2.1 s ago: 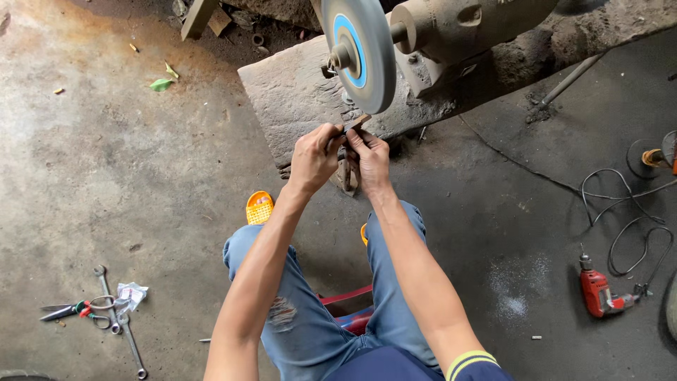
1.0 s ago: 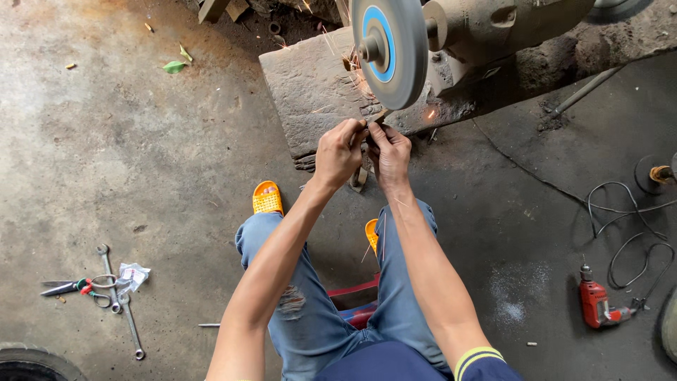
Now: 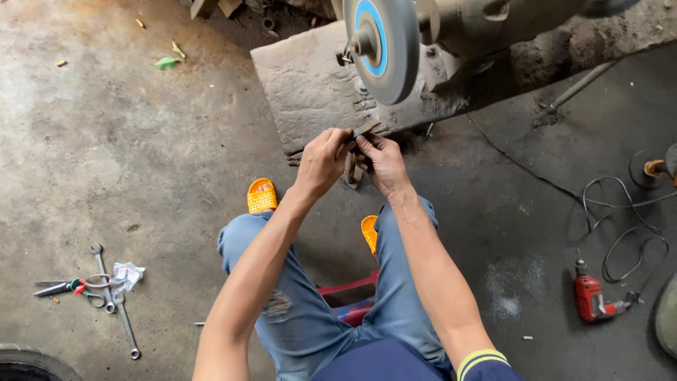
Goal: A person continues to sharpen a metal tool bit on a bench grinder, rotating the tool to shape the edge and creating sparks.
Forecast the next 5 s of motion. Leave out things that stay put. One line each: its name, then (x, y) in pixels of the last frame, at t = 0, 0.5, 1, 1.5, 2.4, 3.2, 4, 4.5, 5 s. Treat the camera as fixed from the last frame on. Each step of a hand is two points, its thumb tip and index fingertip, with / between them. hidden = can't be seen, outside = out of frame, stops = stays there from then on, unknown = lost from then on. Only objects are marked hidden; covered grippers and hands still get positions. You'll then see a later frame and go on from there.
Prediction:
metal tool bit: (363, 130) (365, 137) (368, 136) (369, 136) (369, 122) stops
left hand: (352, 146)/(351, 140) (358, 155)/(357, 146) (360, 152)/(361, 145) (360, 153)/(360, 145) (360, 136)/(356, 131) (359, 133)/(358, 129) stops
right hand: (356, 138)/(357, 148) (357, 147)/(363, 157) (363, 145)/(364, 152) (364, 145)/(365, 149) (363, 131)/(361, 136) stops

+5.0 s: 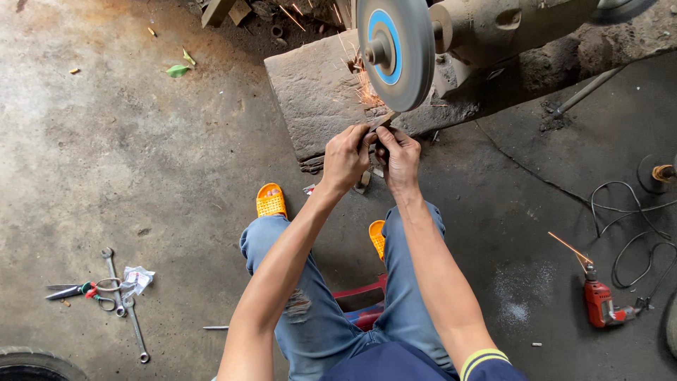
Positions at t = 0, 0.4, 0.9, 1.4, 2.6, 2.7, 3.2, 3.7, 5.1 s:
metal tool bit: (382, 122) (387, 143) (412, 215) (401, 223) (382, 127) stops
left hand: (377, 137)/(374, 132) (381, 157)/(380, 154) (409, 235)/(411, 226) (400, 243)/(400, 232) (373, 143)/(371, 139) (376, 142)/(374, 138) stops
right hand: (379, 132)/(378, 139) (385, 153)/(383, 163) (413, 229)/(410, 231) (405, 238)/(400, 237) (376, 137)/(375, 146) (379, 135)/(378, 143) stops

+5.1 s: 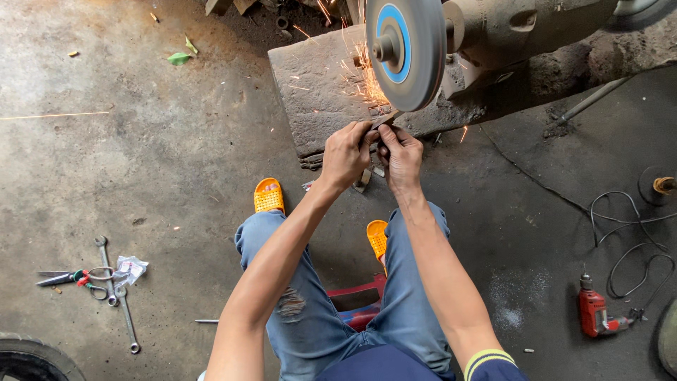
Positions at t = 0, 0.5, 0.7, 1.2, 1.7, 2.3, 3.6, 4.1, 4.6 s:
metal tool bit: (382, 122) (416, 244) (441, 256) (490, 146) (487, 141) (483, 136) (417, 227) (393, 180) (390, 127)
left hand: (378, 135)/(375, 131) (427, 250)/(426, 239) (452, 261)/(452, 256) (406, 263)/(411, 256) (317, 202)/(305, 217) (306, 258)/(303, 252) (409, 253)/(410, 237) (386, 200)/(385, 191) (381, 142)/(383, 137)
right hand: (382, 131)/(380, 138) (436, 263)/(419, 252) (444, 279)/(436, 273) (492, 150)/(483, 171) (469, 116)/(471, 124) (478, 130)/(481, 131) (423, 243)/(419, 232) (392, 192)/(390, 199) (385, 139)/(383, 141)

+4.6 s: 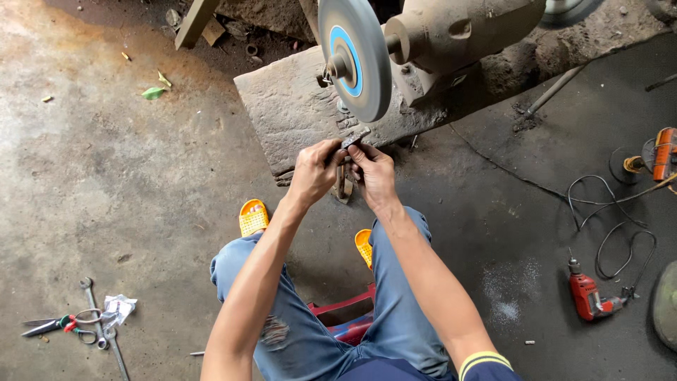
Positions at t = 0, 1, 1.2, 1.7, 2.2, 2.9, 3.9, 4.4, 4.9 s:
metal tool bit: (354, 139) (351, 133) (350, 134) (349, 134) (349, 133) (349, 133) (349, 142) (361, 184) (383, 164)
left hand: (346, 154)/(347, 149) (345, 148)/(346, 147) (345, 148)/(345, 147) (345, 149)/(346, 149) (344, 149)/(345, 150) (343, 148)/(345, 151) (342, 159)/(340, 158) (360, 201)/(357, 197) (395, 168)/(388, 168)
right hand: (352, 151)/(351, 153) (352, 145)/(351, 150) (353, 145)/(351, 150) (351, 144)/(350, 148) (352, 145)/(351, 149) (351, 144)/(352, 149) (349, 151)/(347, 158) (364, 192)/(363, 196) (388, 176)/(386, 162)

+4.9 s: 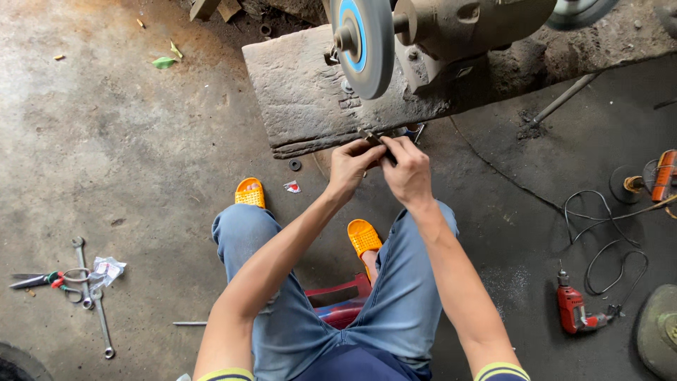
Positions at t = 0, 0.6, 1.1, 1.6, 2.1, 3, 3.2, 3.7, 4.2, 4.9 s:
metal tool bit: (379, 145) (380, 111) (383, 110) (384, 110) (383, 110) (384, 111) (384, 110) (383, 110) (379, 131) (382, 110)
left hand: (389, 150)/(383, 149) (398, 120)/(392, 117) (398, 119)/(393, 118) (399, 120)/(394, 119) (397, 122)/(393, 121) (397, 121)/(393, 119) (397, 121)/(393, 118) (396, 120)/(393, 118) (393, 145)/(390, 137) (397, 120)/(391, 120)
right hand: (383, 157)/(382, 143) (398, 121)/(393, 110) (399, 123)/(396, 112) (397, 122)/(397, 112) (395, 120)/(395, 112) (394, 120)/(395, 112) (393, 120)/(393, 112) (393, 120)/(394, 112) (397, 144)/(392, 127) (396, 120)/(392, 111)

